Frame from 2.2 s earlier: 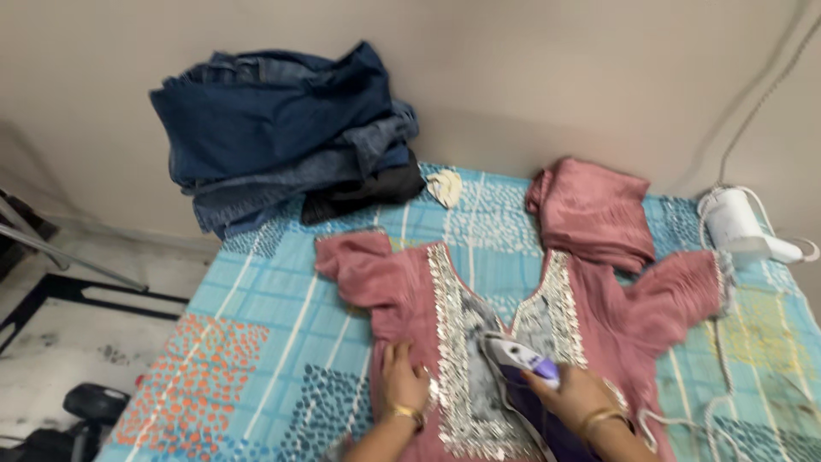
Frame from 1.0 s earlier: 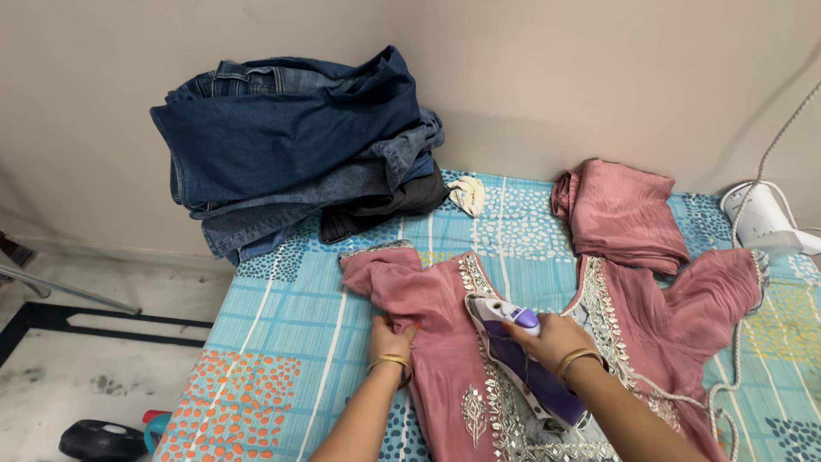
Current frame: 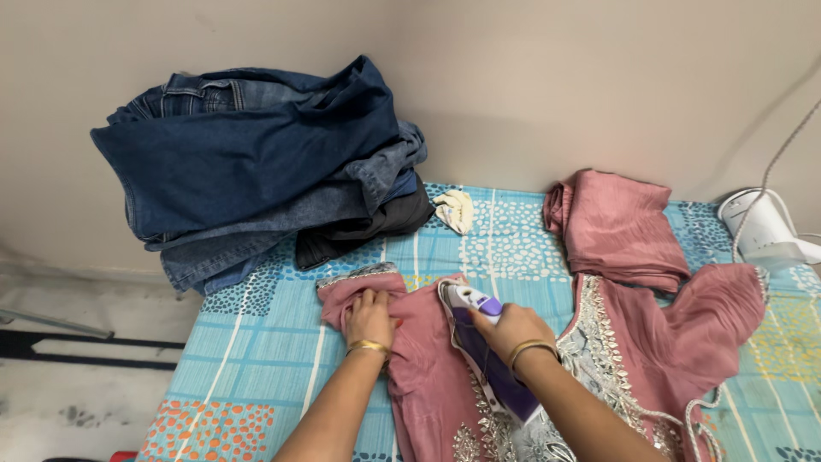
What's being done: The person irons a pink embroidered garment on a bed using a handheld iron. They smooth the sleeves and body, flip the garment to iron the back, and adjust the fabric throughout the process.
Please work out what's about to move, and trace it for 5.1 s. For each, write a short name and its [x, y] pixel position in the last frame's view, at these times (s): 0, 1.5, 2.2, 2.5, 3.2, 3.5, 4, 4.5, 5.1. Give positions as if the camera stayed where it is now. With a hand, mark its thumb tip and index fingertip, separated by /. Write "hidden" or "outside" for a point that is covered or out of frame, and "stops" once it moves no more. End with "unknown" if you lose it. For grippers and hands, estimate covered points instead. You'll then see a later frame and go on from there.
purple and white iron: [489, 349] [526, 448] outside outside outside outside outside outside outside
pink embroidered tunic: [552, 417] outside outside outside outside outside outside stops
left hand: [401, 321]/[387, 294] [388, 326]/[381, 315] [436, 426]/[418, 401] [424, 407]/[423, 390] [370, 398]/[372, 390] [376, 405]/[362, 391] [327, 405]/[315, 398] [324, 404]/[312, 396] [334, 394]/[324, 383]
right hand: [470, 313]/[502, 324] [511, 412]/[547, 421] [515, 449]/[549, 452] [518, 457]/[553, 461] outside outside/[495, 447] [430, 455]/[468, 435] [428, 450]/[465, 429] [419, 456]/[449, 435]

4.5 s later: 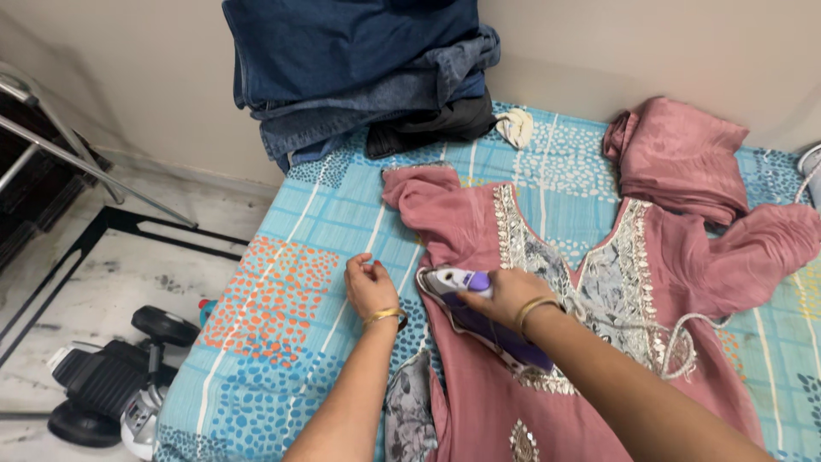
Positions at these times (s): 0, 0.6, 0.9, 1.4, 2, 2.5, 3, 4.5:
purple and white iron: [485, 317] [479, 321] [502, 320] [537, 308] [533, 363] [554, 407] [625, 411] [648, 335]
pink embroidered tunic: [577, 380] [577, 380] [572, 377] [580, 378] [575, 396] [569, 397] [555, 396] [548, 377]
left hand: [377, 268]/[368, 259] [385, 264]/[378, 254] [419, 272]/[409, 271] [413, 272]/[412, 272] [420, 299]/[416, 298] [405, 310]/[405, 311] [425, 328]/[414, 325] [422, 324]/[400, 312]
right hand: [462, 299]/[495, 296] [454, 302]/[480, 298] [478, 298]/[512, 298] [519, 272]/[552, 284] [508, 338]/[541, 336] [530, 394]/[541, 365] [610, 364]/[648, 387] [634, 297]/[656, 331]

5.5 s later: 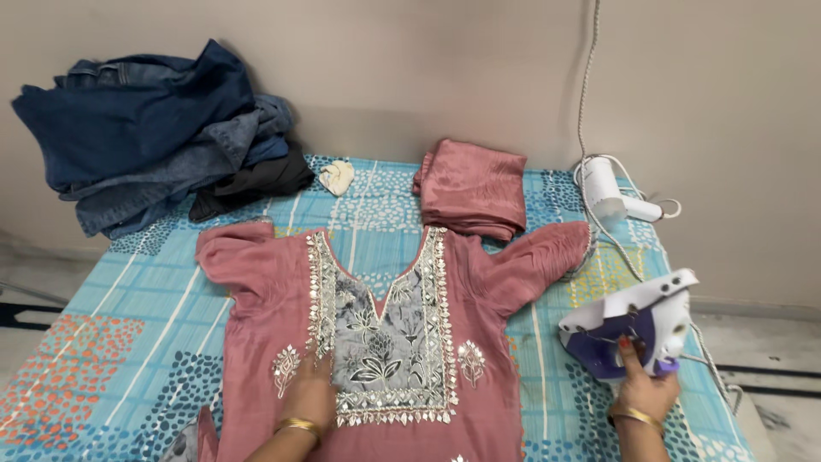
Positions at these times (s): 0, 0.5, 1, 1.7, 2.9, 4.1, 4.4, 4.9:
purple and white iron: [631, 327] [605, 339] stops
pink embroidered tunic: [375, 398] [393, 400] [393, 314] [401, 299] [385, 282] [356, 276] [366, 276] [352, 284]
left hand: [332, 385]/[328, 351] [277, 351]/[243, 352] [251, 220]/[252, 213] [321, 347]/[304, 340] [216, 320]/[215, 321] [271, 308]/[280, 288] [293, 322]/[311, 313] [242, 334]/[259, 324]
right hand: [620, 340]/[639, 336] [566, 366]/[582, 381] [517, 226]/[519, 230] [489, 355]/[503, 363] [414, 317]/[410, 314] [404, 328]/[399, 297] [375, 386]/[347, 365] [468, 344]/[484, 323]

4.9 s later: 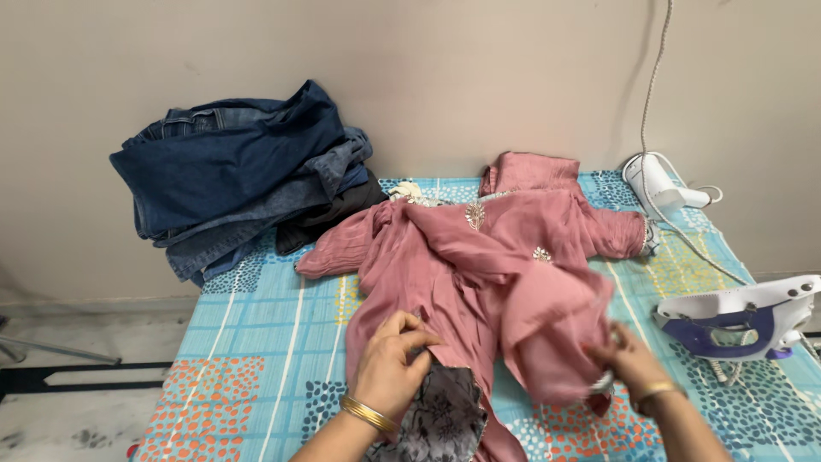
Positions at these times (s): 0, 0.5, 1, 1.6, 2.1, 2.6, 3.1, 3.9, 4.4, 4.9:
pink embroidered tunic: [475, 295] [485, 303] [512, 304] [526, 312] [523, 222] [508, 159] [479, 274] [464, 293] [463, 303] [471, 302]
left hand: [426, 350]/[438, 339] [482, 341]/[488, 331] [530, 298]/[528, 287] [568, 181]/[569, 166] outside outside [232, 308]/[218, 308] [232, 317]/[199, 310] [250, 326]/[243, 314] [287, 316]/[287, 314]
right hand: [593, 340]/[599, 319] [602, 315]/[590, 325] [552, 302]/[535, 284] [567, 273]/[553, 265] [483, 304]/[525, 269] [701, 166]/[689, 168] [528, 332]/[528, 309] [490, 447]/[477, 398] [547, 405]/[557, 423] [541, 443]/[544, 452]

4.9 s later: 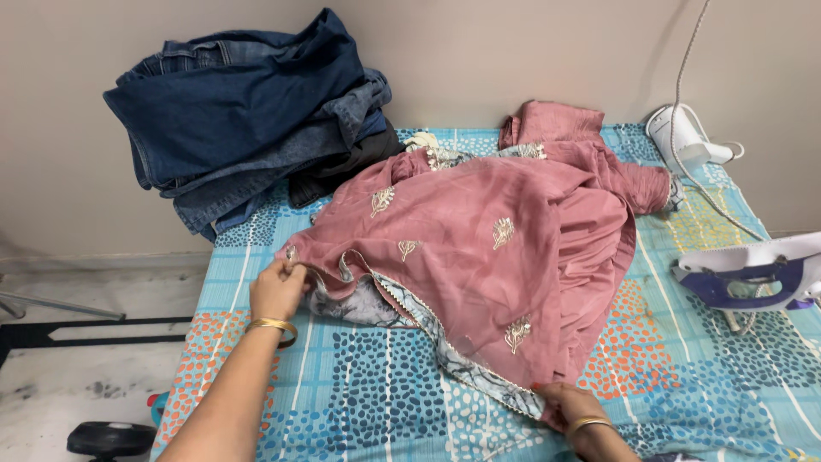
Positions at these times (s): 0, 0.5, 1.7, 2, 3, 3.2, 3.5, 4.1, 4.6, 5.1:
purple and white iron: [754, 275] [754, 275] [754, 275] [754, 275] [754, 275] [754, 275] [754, 275] [754, 275] [754, 275] [736, 261]
pink embroidered tunic: [481, 257] [534, 74] [487, 268] [493, 272] [492, 286] [487, 284] [492, 295] [496, 289] [494, 288] [486, 290]
left hand: [300, 269]/[299, 269] outside [356, 357]/[321, 340] [355, 351]/[336, 342] [374, 352]/[359, 371] [366, 396]/[341, 398] [373, 354]/[358, 368] [392, 292]/[386, 289] [370, 272]/[359, 276] [361, 279]/[361, 278]
right hand: [541, 386]/[543, 394] [775, 83]/[758, 88] [645, 323]/[652, 332] [645, 333]/[653, 336] [630, 325]/[637, 334] [647, 343]/[657, 347] [626, 313]/[634, 311] [603, 300]/[605, 291] [606, 266]/[616, 264] [728, 299]/[739, 299]

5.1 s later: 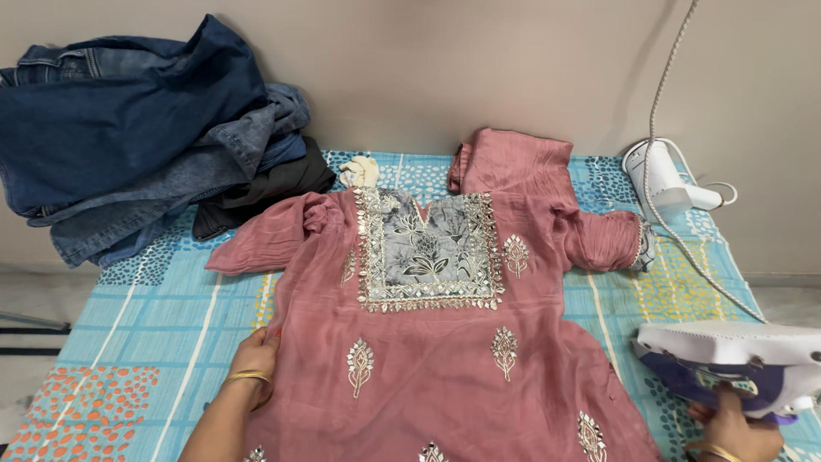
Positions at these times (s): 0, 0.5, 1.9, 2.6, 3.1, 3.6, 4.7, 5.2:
purple and white iron: [727, 368] [729, 331] [708, 365] stops
pink embroidered tunic: [432, 349] [430, 354] [444, 343] [449, 345] [452, 342] [453, 346] [441, 369] [440, 366]
left hand: [279, 333]/[285, 329] [285, 319]/[270, 315] [287, 386]/[265, 378] [334, 407]/[324, 390] [360, 418]/[354, 398] [304, 328]/[301, 316] [252, 385]/[250, 395] [244, 444]/[245, 455]
right hand: [723, 388]/[738, 388] [712, 345]/[741, 367] [592, 406]/[610, 405] [594, 380]/[607, 381] [592, 378]/[607, 377] [613, 354]/[607, 351] [642, 407]/[640, 399] [654, 443]/[644, 440]

